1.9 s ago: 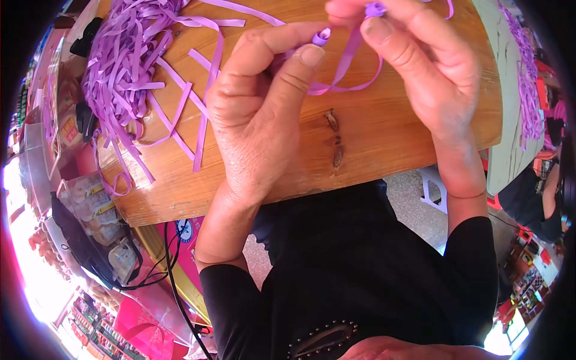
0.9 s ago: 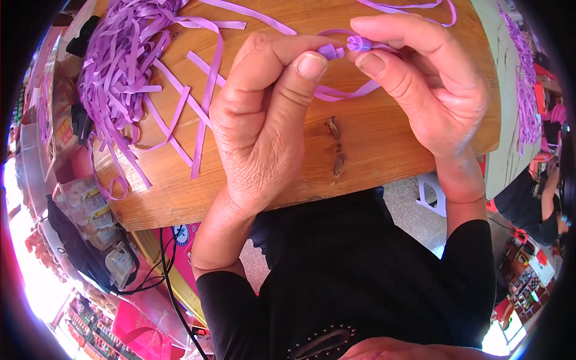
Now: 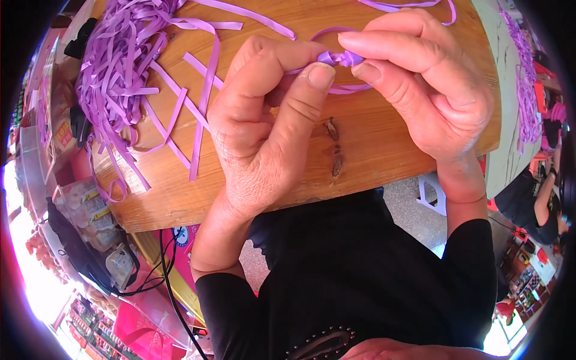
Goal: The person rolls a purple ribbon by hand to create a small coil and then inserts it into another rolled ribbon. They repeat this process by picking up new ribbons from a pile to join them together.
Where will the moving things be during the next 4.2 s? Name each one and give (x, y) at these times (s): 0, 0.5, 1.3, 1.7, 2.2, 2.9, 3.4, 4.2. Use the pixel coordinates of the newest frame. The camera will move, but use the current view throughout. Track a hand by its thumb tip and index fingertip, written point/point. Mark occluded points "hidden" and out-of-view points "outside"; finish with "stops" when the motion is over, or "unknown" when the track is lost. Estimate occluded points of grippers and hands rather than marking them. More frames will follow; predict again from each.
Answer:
purple ribbon with clasp: (342, 61) (340, 65) (343, 74) (342, 79) (341, 73) (344, 77) (346, 84) (347, 76)
left hand: (315, 73)/(320, 54) (312, 72)/(320, 60) (327, 83)/(332, 65) (307, 76)/(312, 57) (321, 82)/(329, 64) (325, 86)/(333, 70) (336, 99)/(342, 81) (328, 86)/(334, 72)
right hand: (387, 63)/(373, 43) (358, 67)/(346, 44) (361, 82)/(354, 52) (371, 73)/(362, 45) (362, 80)/(351, 55) (361, 79)/(355, 52) (370, 90)/(367, 66) (356, 71)/(351, 41)

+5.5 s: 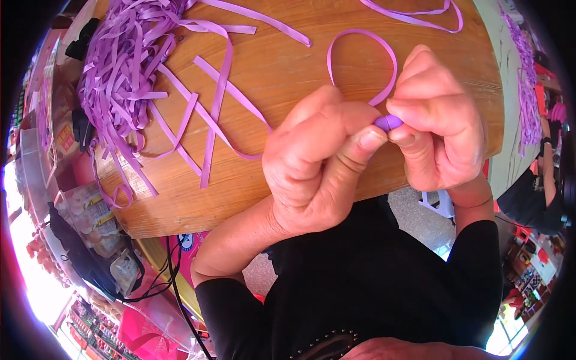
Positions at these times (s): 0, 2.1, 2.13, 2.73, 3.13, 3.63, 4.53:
purple ribbon with clasp: (387, 121) (355, 74) (356, 73) (350, 52) (406, 11) (433, 11) (433, 11)
left hand: (378, 131)/(380, 124) (349, 83)/(352, 83) (351, 85)/(355, 83) (295, 48)/(288, 23) (324, 64)/(323, 37) (375, 105)/(383, 87) (323, 68)/(290, 5)
right hand: (388, 133)/(399, 109) (383, 73)/(367, 56) (382, 73)/(367, 55) (389, 49)/(374, 37) (477, 1)/outside outside unknown

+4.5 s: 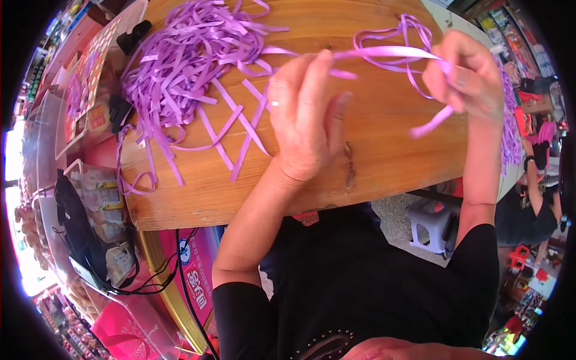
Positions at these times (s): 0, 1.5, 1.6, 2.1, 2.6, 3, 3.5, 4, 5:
purple ribbon with clasp: (405, 52) (371, 96) (369, 99) (367, 94) (372, 87) (370, 93) (372, 100) (360, 83) (366, 93)
left hand: (337, 95)/(329, 56) (364, 103)/(362, 99) (358, 100)/(355, 98) (357, 93)/(362, 86) (365, 98)/(366, 91) (370, 103)/(369, 101) (367, 103)/(369, 101) (358, 89)/(360, 86) (363, 101)/(363, 98)
right hand: (455, 68)/(448, 71) (386, 104)/(385, 93) (381, 108)/(380, 100) (384, 110)/(368, 97) (383, 103)/(371, 85) (376, 106)/(376, 92) (381, 106)/(376, 95) (384, 103)/(382, 88) (379, 105)/(380, 91)

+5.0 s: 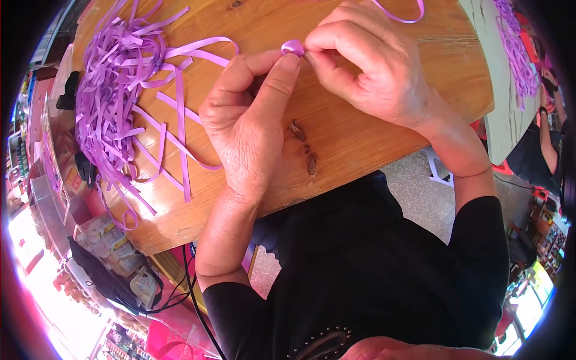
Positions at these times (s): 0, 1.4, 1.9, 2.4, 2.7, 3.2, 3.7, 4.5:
purple ribbon with clasp: (292, 48) (300, 53) (308, 53) (297, 51) (305, 54) (321, 58) (318, 50) (302, 54)
left hand: (290, 63)/(291, 56) (289, 63)/(291, 49) (298, 66)/(300, 54) (285, 66)/(294, 51) (295, 69)/(302, 50) (321, 78)/(317, 57) (305, 71)/(300, 55) (285, 64)/(282, 57)
right hand: (323, 57)/(314, 38) (319, 45)/(321, 57) (329, 42)/(319, 54) (330, 51)/(326, 36) (338, 58)/(327, 41) (350, 69)/(350, 62) (364, 60)/(357, 54) (344, 53)/(342, 33)

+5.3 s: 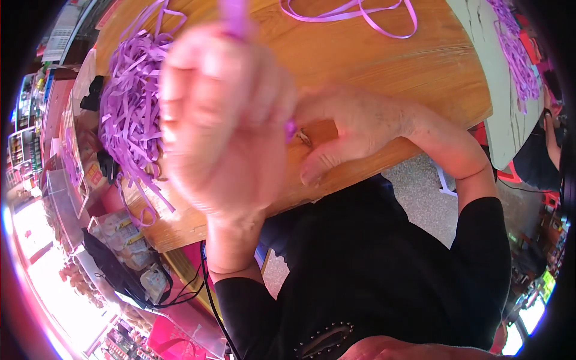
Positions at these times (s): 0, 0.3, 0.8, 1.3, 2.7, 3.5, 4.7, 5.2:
purple ribbon with clasp: (290, 129) (232, 96) (241, 87) (282, 61) (316, 70) (302, 83) (289, 85) (291, 77)
left hand: (200, 60)/(227, 28) (45, 167)/(45, 158) (126, 116)/(105, 122) (230, 89)/(224, 77) (300, 63)/(296, 63) (328, 74)/(325, 66) (314, 71)/(311, 66) (320, 66)/(313, 64)
right hand: (308, 167)/(278, 133) (333, 91)/(320, 80) (344, 58)/(333, 50) (356, 46)/(344, 41) (351, 82)/(349, 73) (341, 66)/(320, 50) (345, 72)/(329, 58) (343, 65)/(336, 40)

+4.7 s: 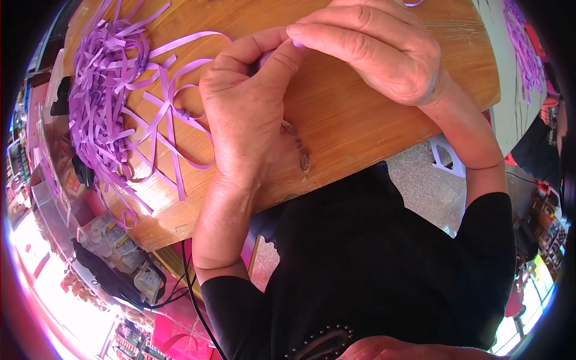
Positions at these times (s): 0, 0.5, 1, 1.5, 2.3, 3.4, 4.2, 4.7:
purple ribbon with clasp: (266, 59) (270, 48) (281, 57) (280, 59) (279, 58) (314, 35) (292, 57) (335, 34)
left hand: (301, 39)/(297, 33) (309, 33)/(300, 30) (316, 40)/(318, 28) (317, 44)/(322, 32) (308, 50)/(319, 31) (300, 44)/(320, 35) (318, 49)/(333, 35) (305, 43)/(320, 39)
right hand: (346, 41)/(325, 21) (344, 32)/outside (344, 21)/(340, 30) (337, 29)/(327, 44) (365, 42)/(352, 18) (355, 45)/(346, 24) (409, 63)/(413, 53) (379, 18)/outside

